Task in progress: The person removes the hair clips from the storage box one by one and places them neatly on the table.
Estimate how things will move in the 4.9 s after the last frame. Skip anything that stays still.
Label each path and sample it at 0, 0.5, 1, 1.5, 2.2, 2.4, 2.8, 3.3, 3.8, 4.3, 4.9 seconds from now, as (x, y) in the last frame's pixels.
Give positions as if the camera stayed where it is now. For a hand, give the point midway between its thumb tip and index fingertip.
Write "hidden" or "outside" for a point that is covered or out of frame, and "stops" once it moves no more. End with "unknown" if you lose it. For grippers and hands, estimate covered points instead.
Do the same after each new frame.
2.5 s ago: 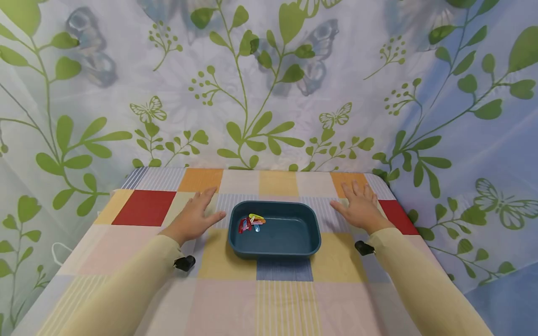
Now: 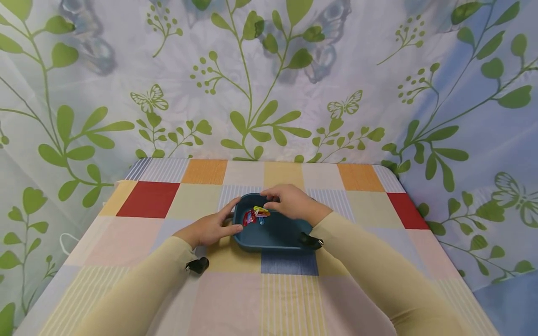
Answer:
red hair clip: (250, 217) (250, 217) (250, 217) (250, 217) (249, 218) (250, 219) (251, 218) (251, 212) (270, 188) (310, 177) (330, 196)
right hand: (266, 201) (259, 211) (255, 218) (253, 221) (252, 220) (253, 221) (254, 220) (253, 212) (271, 189) (312, 179) (333, 197)

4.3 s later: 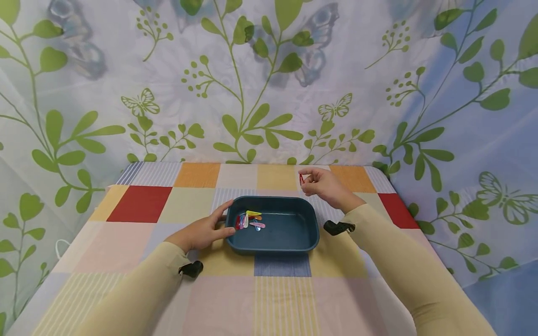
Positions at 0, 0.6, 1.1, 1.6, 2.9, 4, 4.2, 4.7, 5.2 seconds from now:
red hair clip: (302, 179) (322, 197) (323, 204) (323, 207) stops
right hand: (304, 181) (326, 198) (326, 206) (326, 208) (326, 209) (323, 195) (308, 191) (276, 199) (263, 213)

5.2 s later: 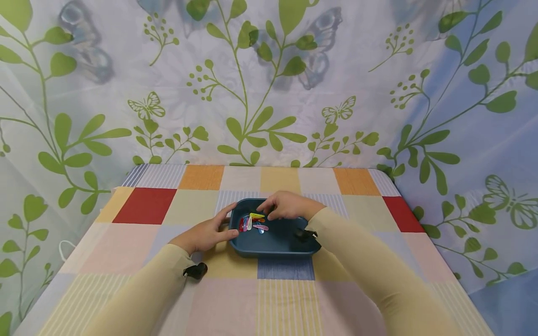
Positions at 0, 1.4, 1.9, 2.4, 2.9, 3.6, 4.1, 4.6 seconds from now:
pink hair clip: (261, 227) (259, 227) (258, 226) (259, 223) (264, 213) (287, 198) (312, 195) (331, 199)
right hand: (266, 216) (259, 229) (260, 229) (261, 224) (265, 213) (286, 196) (312, 190) (334, 196)

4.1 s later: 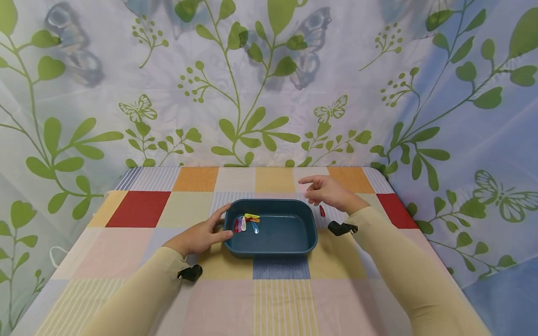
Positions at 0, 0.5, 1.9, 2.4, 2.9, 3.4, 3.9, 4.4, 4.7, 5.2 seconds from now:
pink hair clip: (305, 194) (325, 198) (327, 209) stops
right hand: (306, 189) (328, 195) (330, 210) (330, 211) (330, 212) (331, 211) (330, 211) (331, 205) (323, 196) (299, 194)

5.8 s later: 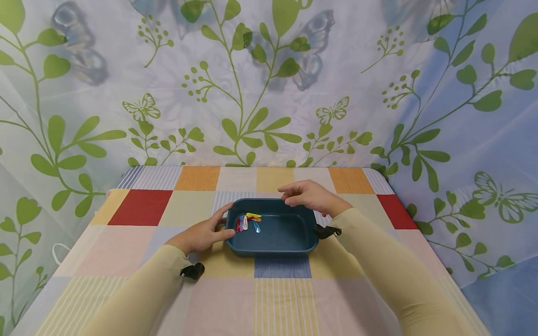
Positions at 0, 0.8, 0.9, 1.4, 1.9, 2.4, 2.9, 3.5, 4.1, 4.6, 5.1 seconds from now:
blue hair clip: (256, 227) (256, 227) (256, 227) (256, 227) (256, 227) (256, 226) (255, 225) (255, 225) (254, 222) (259, 209) (277, 198)
right hand: (286, 196) (270, 206) (268, 208) (260, 219) (258, 225) (256, 228) (256, 228) (257, 227) (256, 222) (261, 209) (277, 198)

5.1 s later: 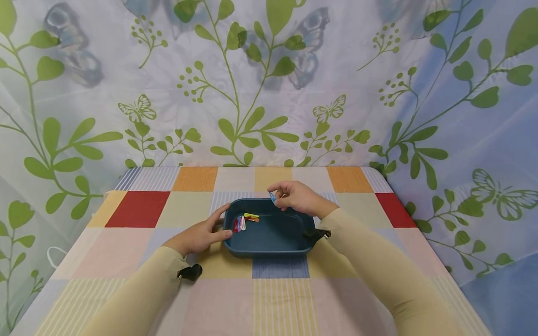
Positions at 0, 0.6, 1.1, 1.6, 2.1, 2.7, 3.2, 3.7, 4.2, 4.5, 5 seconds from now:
blue hair clip: (273, 198) (300, 189) (317, 187) (330, 190) (335, 199) (332, 207) stops
right hand: (274, 198) (302, 188) (320, 187) (332, 190) (338, 199) (336, 208) stops

